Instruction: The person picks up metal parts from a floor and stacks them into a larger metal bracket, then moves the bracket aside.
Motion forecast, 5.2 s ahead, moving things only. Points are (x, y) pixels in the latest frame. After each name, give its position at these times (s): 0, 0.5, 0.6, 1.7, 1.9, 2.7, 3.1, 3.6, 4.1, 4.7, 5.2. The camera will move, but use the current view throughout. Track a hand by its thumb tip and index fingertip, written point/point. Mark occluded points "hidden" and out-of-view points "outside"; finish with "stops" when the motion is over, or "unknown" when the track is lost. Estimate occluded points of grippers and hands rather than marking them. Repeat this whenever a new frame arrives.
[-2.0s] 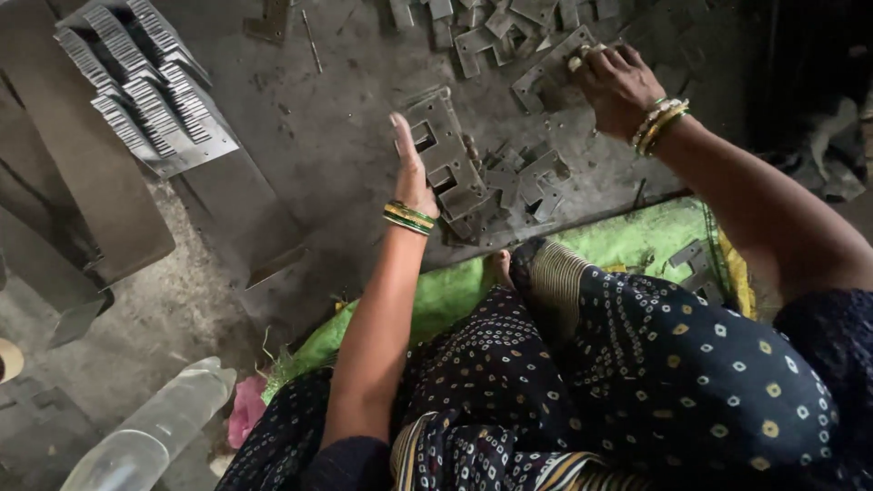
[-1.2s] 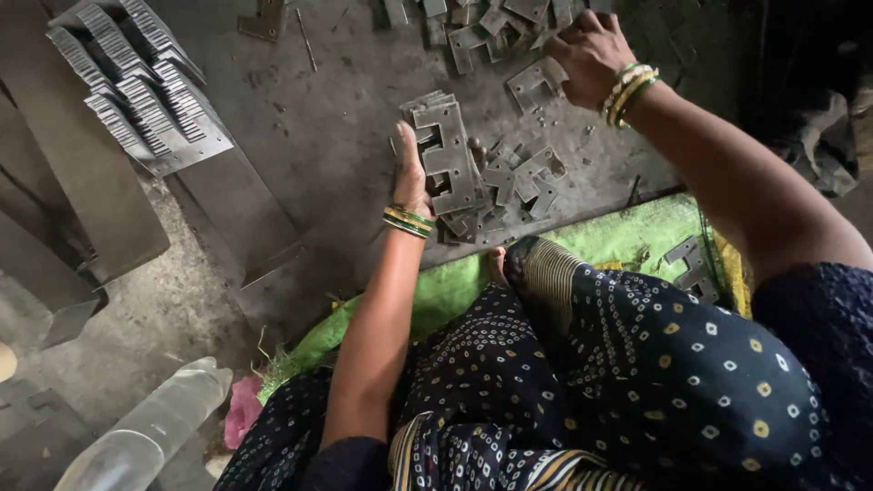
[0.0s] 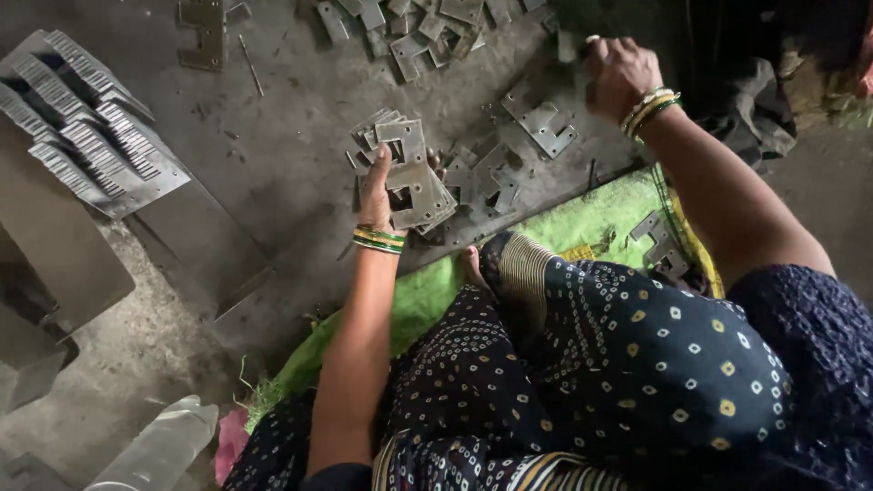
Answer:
stack of E-shaped metal plates: (405, 175) (401, 167) (401, 166) (397, 180) (395, 179) (320, 205) (327, 209) (348, 196) (350, 197) (353, 199) (313, 211)
E-shaped metal plate: (540, 123) (525, 111) (521, 102) (469, 109) (469, 106) (333, 203) hidden hidden hidden hidden hidden
left hand: (382, 150)/(411, 148) (367, 148)/(415, 144) (366, 147)/(419, 146) (398, 175)/(403, 159) (394, 176)/(401, 163) (307, 196)/(328, 183) (323, 202)/(327, 185) (344, 192)/(354, 178) (345, 193)/(356, 177) (351, 192)/(346, 180) (330, 206)/(316, 196)
right hand: (593, 84)/(602, 40) (531, 114)/(545, 84) (530, 123)/(544, 91) (497, 107)/(467, 91) (495, 106)/(470, 93) (392, 0)/outside (395, 30)/(393, 16) (426, 57)/(431, 14) (419, 66)/(426, 33) (657, 61)/(693, 36) (704, 83)/(725, 68)

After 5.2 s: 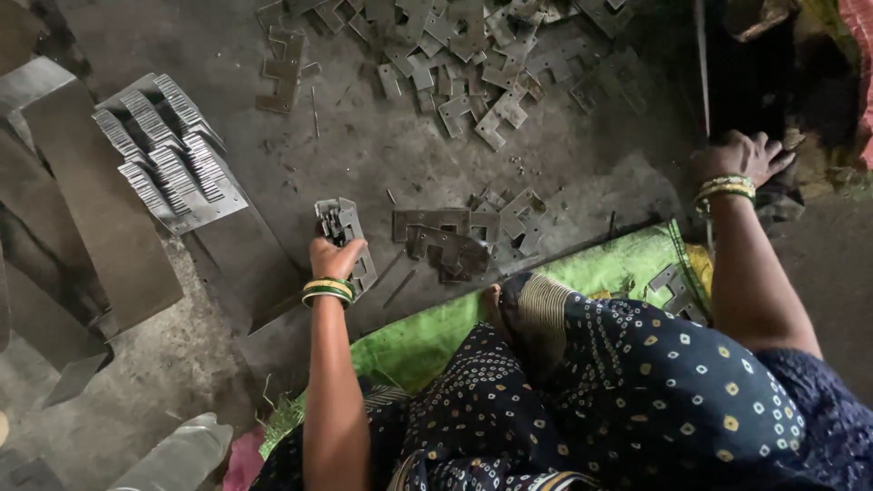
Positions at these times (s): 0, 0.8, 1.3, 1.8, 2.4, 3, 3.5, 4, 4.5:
long metal tongs: (704, 75) (606, 54) (668, 33) (549, 99) (692, 15) (599, 113) (629, 172) (619, 64) (558, 82)
left hand: (361, 239)/(349, 229) (360, 239)/(336, 243) (365, 235)/(347, 229) (364, 232)/(348, 234) (366, 238)/(348, 238) (365, 233)/(355, 231) (367, 235)/(353, 229) (364, 240)/(348, 241) (358, 244)/(342, 250)
right hand: (709, 149)/(728, 138) (608, 109)/(616, 94) (647, 35)/(675, 14) (545, 153)/(557, 115) (669, 11)/(696, 1) (583, 159)/(603, 128) (599, 227)/(623, 198) (604, 93)/(620, 55) (547, 132)/(558, 96)

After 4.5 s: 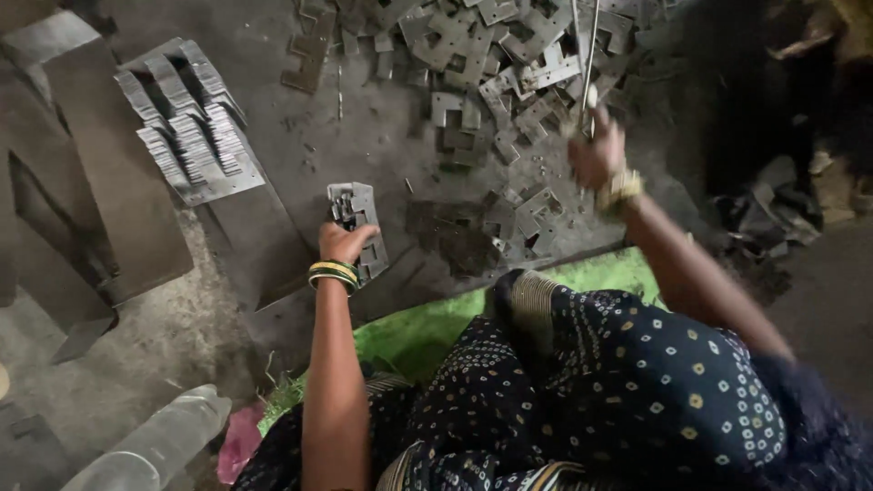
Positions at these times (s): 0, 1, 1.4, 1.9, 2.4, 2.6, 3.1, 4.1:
stack of E-shaped metal plates: (357, 226) (363, 220) (381, 219) (392, 219) (401, 227) (403, 222) (401, 223) (376, 226)
long metal tongs: (587, 85) (596, 220) stops
left hand: (373, 227)/(356, 232) (362, 218)/(360, 205) (377, 213)/(398, 207) (388, 214)/(404, 208) (397, 222)/(398, 204) (380, 214)/(401, 201) (360, 207)/(411, 203) (339, 216)/(381, 202)
right hand: (570, 133)/(584, 99) (559, 117)/(557, 92) (528, 116)/(514, 98) (551, 118)/(525, 95) (534, 79)/(538, 53) (485, 102)/(486, 86) (511, 132)/(501, 92) (469, 138)/(463, 134)

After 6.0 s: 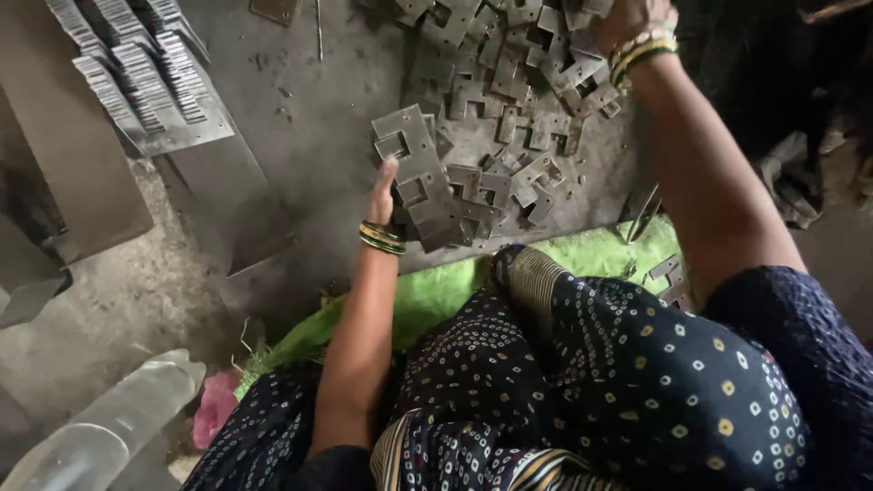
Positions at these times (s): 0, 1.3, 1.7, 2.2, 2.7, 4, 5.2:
stack of E-shaped metal plates: (416, 177) (437, 173) (436, 174) (424, 174) (422, 176) (436, 176) (425, 171)
E-shaped metal plate: hidden (550, 65) (432, 156) (417, 163) (414, 167) hidden hidden
left hand: (388, 161)/(400, 151) (419, 156)/(441, 151) (428, 165)/(437, 159) (401, 169)/(416, 163) (391, 175)/(412, 167) (413, 171)/(438, 170) (398, 169)/(420, 154)
right hand: (600, 28)/(618, 8) (558, 55)/(554, 22) (544, 139)/(546, 101) (528, 144)/(536, 101) (593, 107)/(572, 74) (533, 149)/(539, 109) (600, 107)/(598, 82)

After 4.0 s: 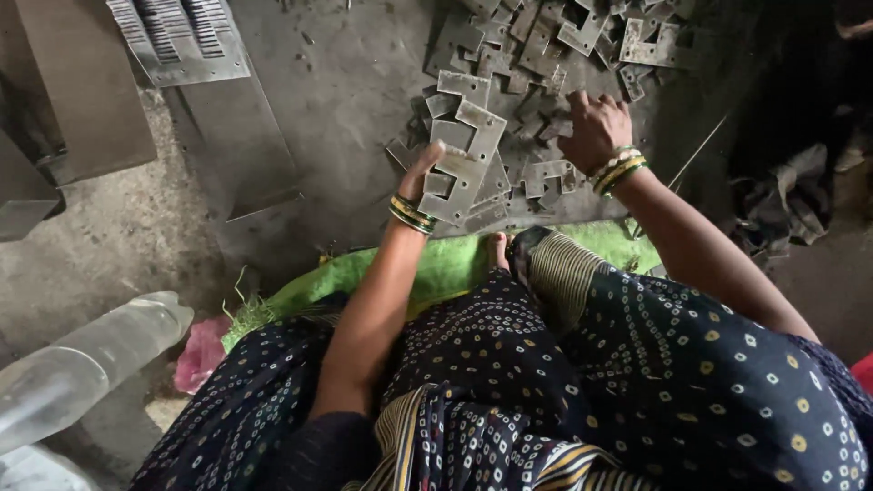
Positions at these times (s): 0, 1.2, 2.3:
stack of E-shaped metal plates: (460, 153) (447, 146) (282, 140)
left hand: (437, 144)/(462, 147) (420, 139)/(443, 127) (279, 184)/(259, 135)
right hand: (561, 138)/(575, 96) (640, 103)/(643, 76) (286, 172)/(255, 81)

